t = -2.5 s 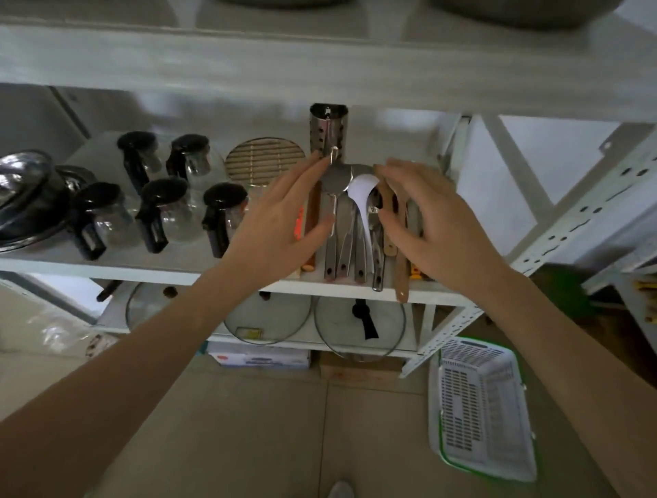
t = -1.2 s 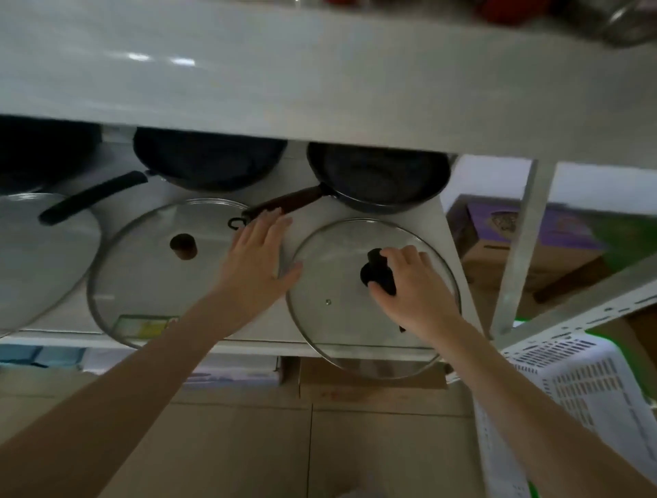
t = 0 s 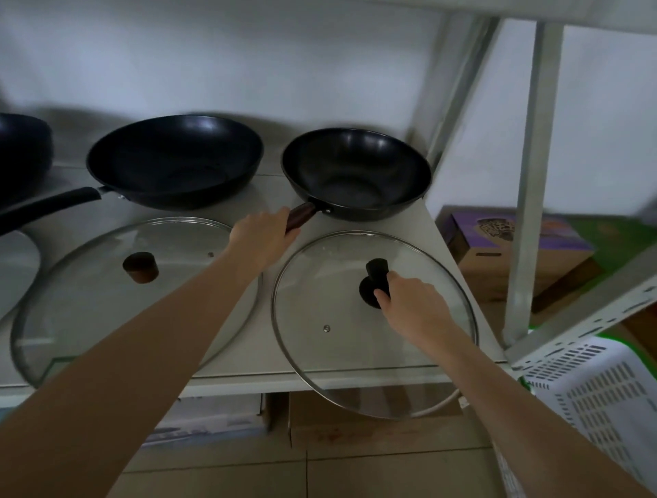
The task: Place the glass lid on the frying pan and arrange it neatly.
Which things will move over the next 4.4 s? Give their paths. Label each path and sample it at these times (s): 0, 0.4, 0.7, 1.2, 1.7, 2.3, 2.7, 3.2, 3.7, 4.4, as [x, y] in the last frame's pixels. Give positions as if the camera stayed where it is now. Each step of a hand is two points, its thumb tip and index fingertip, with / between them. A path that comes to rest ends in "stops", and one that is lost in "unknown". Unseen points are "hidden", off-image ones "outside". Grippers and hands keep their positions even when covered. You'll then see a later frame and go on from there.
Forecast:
glass lid with curved black handle: [374, 321] [394, 323] [405, 309] [381, 283] [367, 254] [367, 239] [360, 226] [355, 224] [357, 226] [353, 222]
black frying pan with brown ring-tipped handle: [356, 174] [356, 172] [354, 180] [356, 212] [351, 235] [362, 240] [359, 237] [356, 234] stops
left hand: [298, 225]/[282, 217] [299, 226]/[282, 219] [291, 237]/[275, 232] [253, 274]/[242, 276] [223, 265]/[216, 265] [237, 265]/[247, 237] [229, 266]/[240, 241] [229, 266]/[238, 244] [231, 265]/[238, 242] [248, 273]/[258, 245]
right hand: [377, 282]/[388, 278] [420, 285]/[429, 287] [433, 272]/[444, 275] [397, 242]/[408, 246] [373, 209]/[388, 219] [370, 196]/[389, 206] [362, 187]/[375, 192] [355, 185]/[369, 187] [360, 185]/[374, 189] [355, 186]/[362, 176]

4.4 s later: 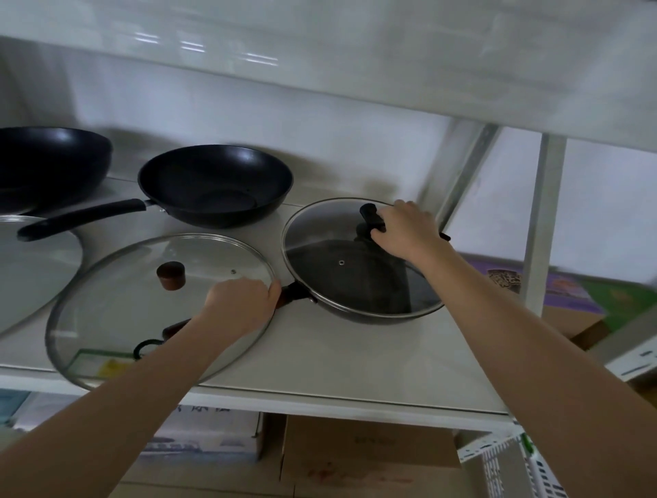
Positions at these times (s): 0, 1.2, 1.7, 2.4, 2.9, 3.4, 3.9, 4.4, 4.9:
glass lid with curved black handle: [368, 258] [371, 227] [370, 219] stops
black frying pan with brown ring-tipped handle: [368, 268] [369, 238] [368, 229] stops
glass lid with brown knob: [162, 311] [162, 311] [162, 311] [162, 311] [162, 311] [162, 311] [177, 315] [178, 318] [191, 324]
left hand: [267, 292]/[279, 268] [374, 269]/[385, 306] [382, 256]/[392, 295] [320, 298]/[323, 245] [216, 264]/[214, 214] [104, 245]/[95, 195] [105, 219]/[93, 209] [110, 215]/[101, 212] [109, 213]/[96, 213]
right hand: [374, 225]/[381, 217] [379, 314]/[377, 297] [375, 296]/[375, 295] [376, 305]/[389, 280] [252, 270]/[276, 222] [135, 270]/[174, 247] [160, 260]/[189, 259] [171, 262]/[187, 262] [192, 263]/[205, 269]

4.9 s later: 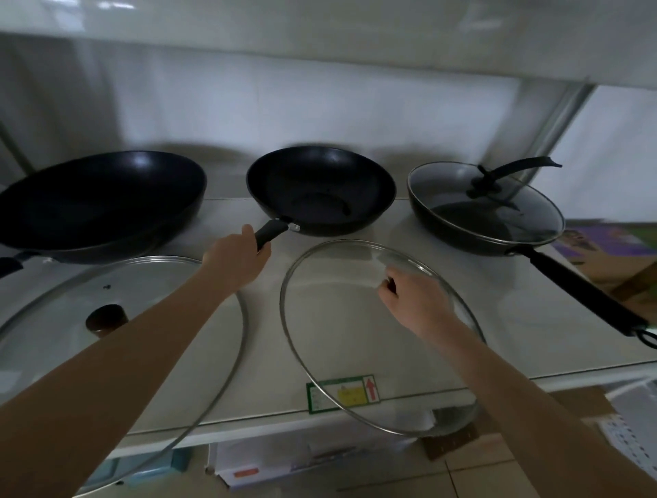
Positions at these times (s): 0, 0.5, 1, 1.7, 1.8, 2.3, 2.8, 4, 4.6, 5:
glass lid with brown knob: [383, 337] [391, 326] [389, 287] [354, 268] [350, 266] [341, 247] [330, 238] [328, 235] [325, 224] [326, 214]
black frying pan with black handle: [321, 190] [322, 188] [323, 200] [328, 239] [328, 240] [331, 243] [331, 246] [328, 244] [325, 234] [327, 225]
left hand: [264, 240]/[244, 242] [275, 224]/[259, 231] [243, 236]/[243, 221] [196, 252]/[187, 276] [194, 253]/[182, 273] [198, 261]/[197, 254] [201, 263]/[199, 254] [216, 268]/[208, 270] [273, 277]/[265, 301] [307, 270]/[309, 294]
right hand: [384, 278]/[387, 281] [401, 264]/[409, 279] [400, 224]/[411, 241] [337, 208]/[351, 216] [332, 208]/[347, 215] [322, 199]/[335, 205] [312, 192]/[323, 199] [314, 193]/[336, 172] [317, 207]/[323, 181] [325, 211]/[330, 183]

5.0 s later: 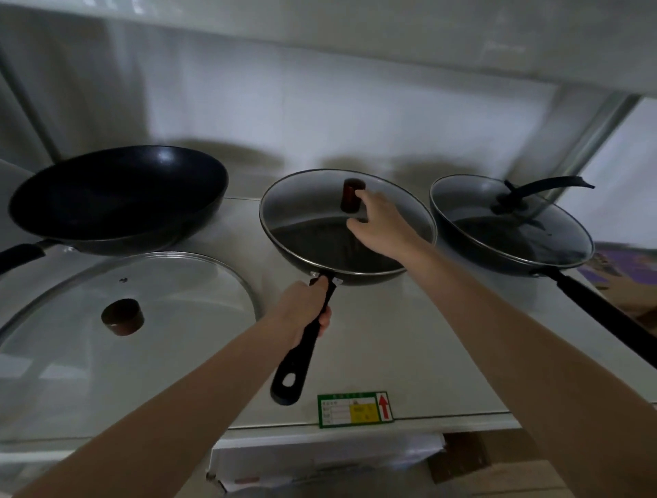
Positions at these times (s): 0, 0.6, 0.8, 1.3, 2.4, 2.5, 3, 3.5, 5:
glass lid with brown knob: [347, 222] [346, 207] stops
black frying pan with black handle: [347, 232] [345, 218] stops
large glass lid with brown knob: [113, 359] [113, 359] [113, 359] [113, 359] [113, 359] [113, 359] [113, 359] [116, 373] [126, 290]
left hand: [326, 278]/[328, 304] [362, 252]/[379, 275] [362, 240]/[379, 272] [340, 260]/[343, 273] [114, 329]/[73, 253] [71, 320]/[25, 244] [26, 280]/outside [26, 262]/[19, 236] [21, 255]/[34, 248]
right hand: [348, 219]/[354, 190] [379, 267]/[384, 261] [374, 275]/[378, 264] [347, 301]/[355, 268] [191, 318]/[209, 256] [144, 327]/[172, 274] [90, 309]/[135, 282] [120, 310]/[144, 298] [148, 221]/[158, 224]

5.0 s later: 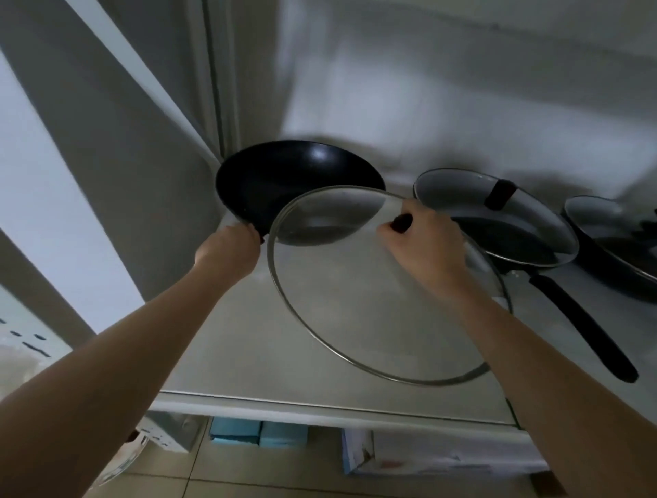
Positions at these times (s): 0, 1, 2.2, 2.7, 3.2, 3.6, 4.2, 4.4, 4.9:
large glass lid with brown knob: [389, 284] [343, 268] [323, 246] [317, 244] [312, 244] [318, 240] [314, 202] stops
large black frying pan with black handle: [300, 192] [320, 243] [323, 254] [317, 253] [313, 254] [317, 249] [313, 212] stops
left hand: [243, 238]/[243, 233] [213, 290]/[206, 296] [205, 309]/[200, 300] [226, 307]/[221, 271] [245, 324]/[219, 356] [271, 321]/[250, 359] [294, 264]/[281, 296] [293, 262]/[280, 290] [304, 253]/[286, 276]
right hand: [387, 223]/[401, 227] [326, 215]/[342, 218] [301, 197]/[313, 195] [295, 201]/[319, 182] [290, 231]/[310, 187] [310, 244]/[321, 194] [334, 246]/[343, 201] [332, 249]/[342, 206] [364, 254]/[375, 208]

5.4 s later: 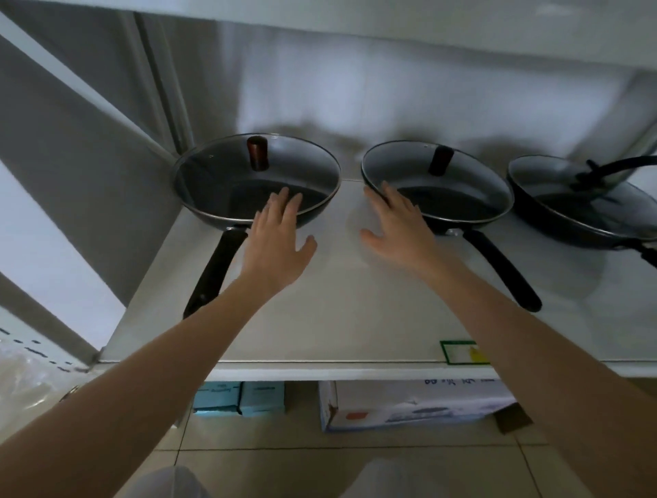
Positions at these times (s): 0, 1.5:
left hand: [314, 233]/[298, 189] [401, 268]/[404, 219]
right hand: [361, 227]/[369, 183] [473, 267]/[477, 253]

